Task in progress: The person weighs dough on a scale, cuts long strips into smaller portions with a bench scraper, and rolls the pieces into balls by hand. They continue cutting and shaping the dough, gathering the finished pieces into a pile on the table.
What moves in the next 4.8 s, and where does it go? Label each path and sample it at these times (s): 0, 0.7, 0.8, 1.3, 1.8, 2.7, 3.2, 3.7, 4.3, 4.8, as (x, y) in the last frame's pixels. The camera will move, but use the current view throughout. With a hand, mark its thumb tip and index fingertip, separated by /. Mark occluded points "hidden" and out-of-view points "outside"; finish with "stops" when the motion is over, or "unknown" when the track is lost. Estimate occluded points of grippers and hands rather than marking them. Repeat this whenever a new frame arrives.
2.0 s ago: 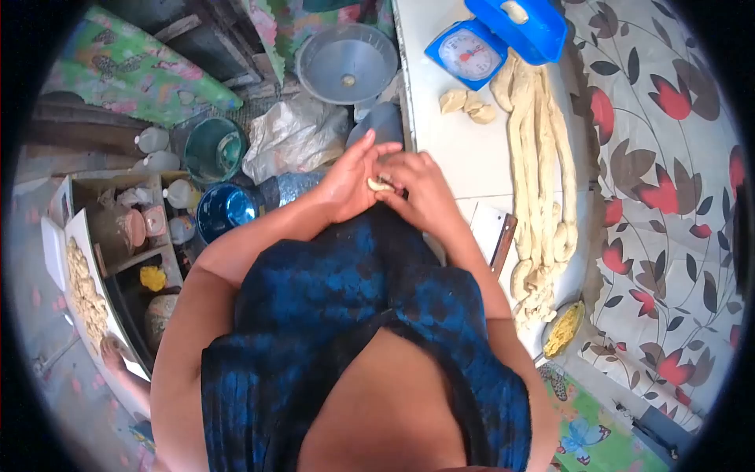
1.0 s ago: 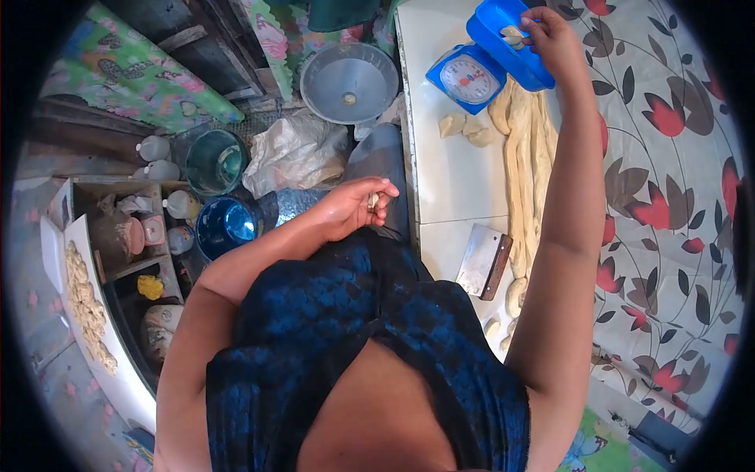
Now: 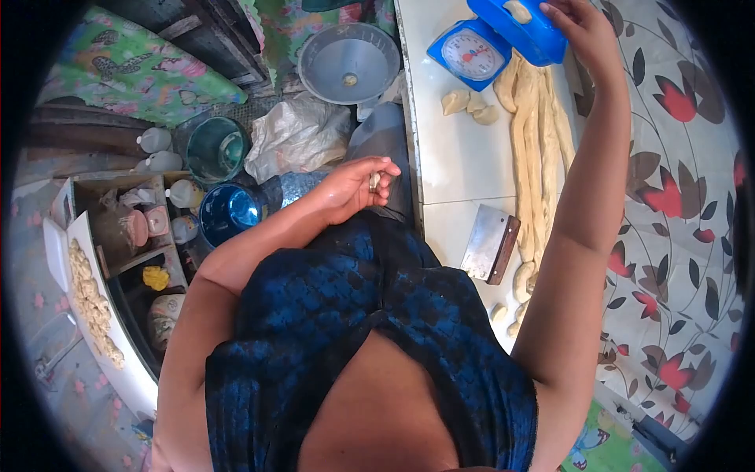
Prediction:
pale dough piece: (518, 12) (518, 12) (518, 12) (518, 12) (518, 12) (515, 12) (570, 11) (524, 235) stops
small dough scrap: (374, 181) (387, 167) (389, 165) (471, 112) hidden hidden hidden hidden hidden hidden
left hand: (384, 162)/(396, 175) (388, 177)/(403, 151) (389, 176)/(405, 151) (387, 153)/(411, 158) (390, 155)/(411, 167) (390, 155)/(409, 164) (395, 158)/(412, 169) (416, 180)/(428, 195) (397, 172)/(413, 185) (397, 162)/(412, 175)
right hand: (551, 9)/(551, 4) (393, 195)/(391, 172) (391, 196)/(394, 174) (470, 124)/(477, 118) (553, 15)/(543, 3) (524, 38)/outside (574, 21)/outside (517, 243)/(528, 220) (450, 208)/(466, 188) (513, 223)/(510, 209)

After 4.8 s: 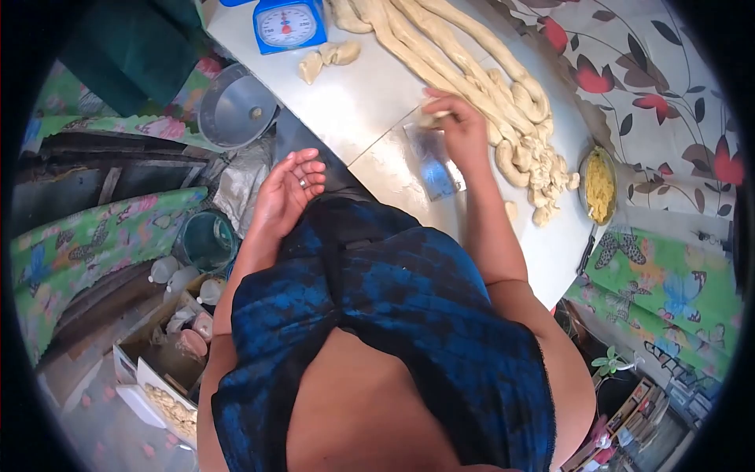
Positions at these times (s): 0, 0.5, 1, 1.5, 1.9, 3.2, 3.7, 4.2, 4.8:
pale dough piece: (429, 118) (622, 169) (562, 143) (562, 143) hidden hidden hidden hidden hidden
wedge-shaped dough piece: (310, 66) (310, 66) (310, 66) (294, 56) outside outside outside outside hidden
left hand: (290, 155)/(314, 154) (303, 147)/(327, 149) (290, 151)/(313, 149) (283, 154)/(302, 152) (272, 153)/(292, 150) (270, 154)/(289, 150) (270, 155)/(289, 151) (272, 155)/(291, 152) (283, 152)/(304, 150)
right hand: (441, 119)/(425, 109) (630, 175)/(631, 164) (353, 55)/(343, 40) (308, 64)/(297, 46) outside outside outside outside (555, 104)/(559, 89)

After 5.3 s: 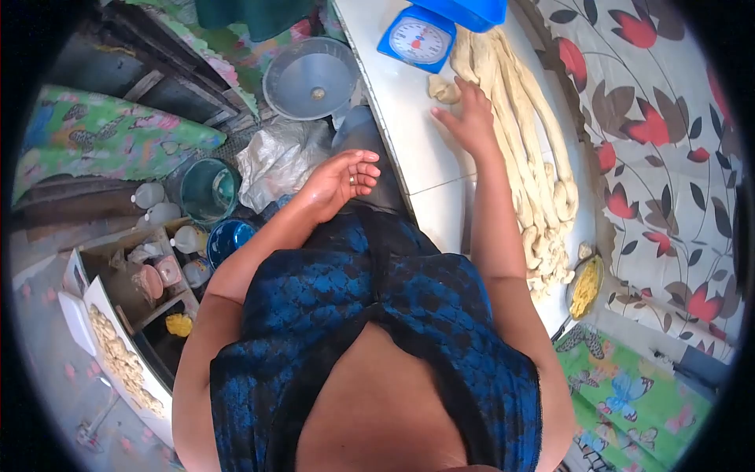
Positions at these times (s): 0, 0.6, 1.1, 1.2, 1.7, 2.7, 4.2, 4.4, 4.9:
lumpy dough piece: (444, 90) (387, 170) outside outside outside outside hidden hidden hidden
rounded dough piece: hidden (370, 156) (357, 156) (361, 158) (358, 165) (357, 167) (401, 182) (415, 128) outside
left hand: (356, 153)/(372, 159) (379, 163)/(389, 157) (357, 157)/(370, 151) (360, 160)/(372, 153) (360, 170)/(371, 156) (360, 163)/(370, 160) (396, 194)/(395, 172) (374, 183)/(371, 151) (368, 165)/(375, 162)
right hand: (437, 112)/(455, 84) (386, 185)/(386, 158) outside outside outside outside (442, 196)/(438, 166) (420, 129)/(418, 105) outside

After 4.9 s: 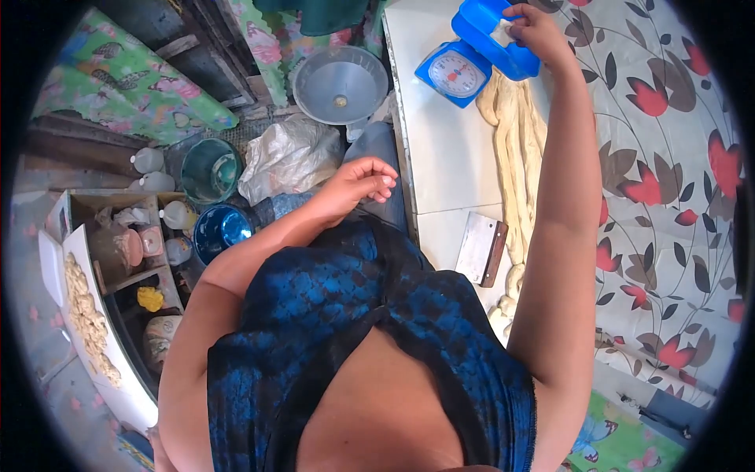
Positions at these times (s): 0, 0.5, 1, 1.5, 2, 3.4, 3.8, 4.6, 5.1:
metal bench scraper with wooden handle: (481, 249) (481, 249) (481, 249) (468, 248) (465, 255) (465, 255) (465, 255) (465, 256) (478, 234)
long dough strip: (507, 201) (507, 201) (507, 201) (507, 201) (507, 201) (507, 201) (523, 235) (498, 230) hidden
left hand: (388, 179)/(394, 178) (388, 180)/(395, 182) (388, 184)/(394, 184) (411, 213)/(415, 213) (448, 226)/(451, 221) (440, 214)/(444, 211) (457, 220)/(460, 214) (444, 208)/(456, 196) (445, 209)/(448, 201)
right hand: (515, 30)/(511, 22) (537, 41)/(527, 25) (533, 178)/(535, 172) (477, 262)/(485, 260) (518, 285)/(532, 284) (511, 284)/(523, 279) (533, 299)/(541, 298) (464, 271)/(488, 256) (477, 245)/(512, 212)

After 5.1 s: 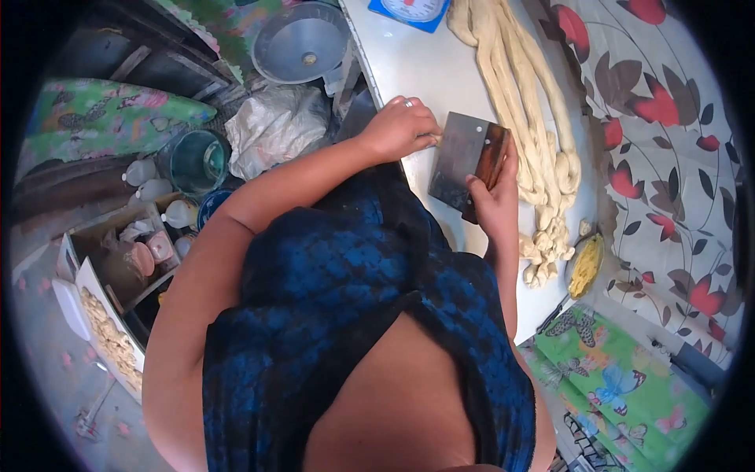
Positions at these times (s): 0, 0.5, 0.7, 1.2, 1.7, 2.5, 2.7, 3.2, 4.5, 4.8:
metal bench scraper with wooden handle: (470, 165) (456, 153) (452, 123) (488, 110) (454, 104) (452, 100) (452, 100) (452, 100) (458, 121) (466, 114)
small cut dough chunk: hidden hidden hidden (393, 97) outside hidden hidden hidden hidden hidden
left hand: (432, 144)/(435, 134) (430, 145)/(431, 138) (428, 140)/(429, 133) (394, 104)/(400, 86) outside outside unknown
right hand: (473, 179)/(509, 135) (462, 161)/(499, 110) (458, 130)/(493, 80) (500, 115)/(520, 94) (464, 104)/(486, 79) (464, 103)/(478, 80) unknown

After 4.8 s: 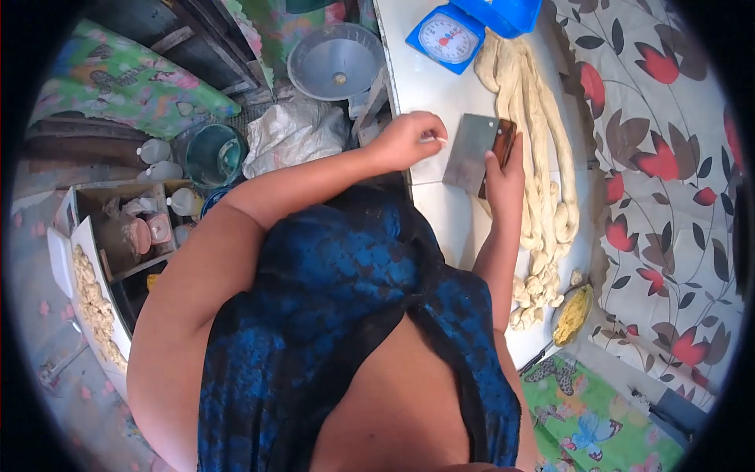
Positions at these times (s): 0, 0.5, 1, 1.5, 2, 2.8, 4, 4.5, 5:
metal bench scraper with wooden handle: (479, 156) (476, 185) (467, 196) (467, 197) (454, 197) (464, 131) (478, 127) stops
rounded dough piece: outside outside outside outside outside outside (464, 203) hidden hidden
left hand: (442, 145)/(441, 142) outside outside outside outside outside (454, 191)/(452, 195) (439, 197)/(449, 185) (436, 188)/(441, 179)
right hand: (488, 154)/(520, 133) (487, 191)/(517, 165) (474, 203)/(504, 175) (475, 205)/(503, 177) (462, 204)/(489, 173) (479, 136)/(509, 126) (458, 209)/(476, 177) (574, 258)/(566, 251) (502, 243)/(529, 224)

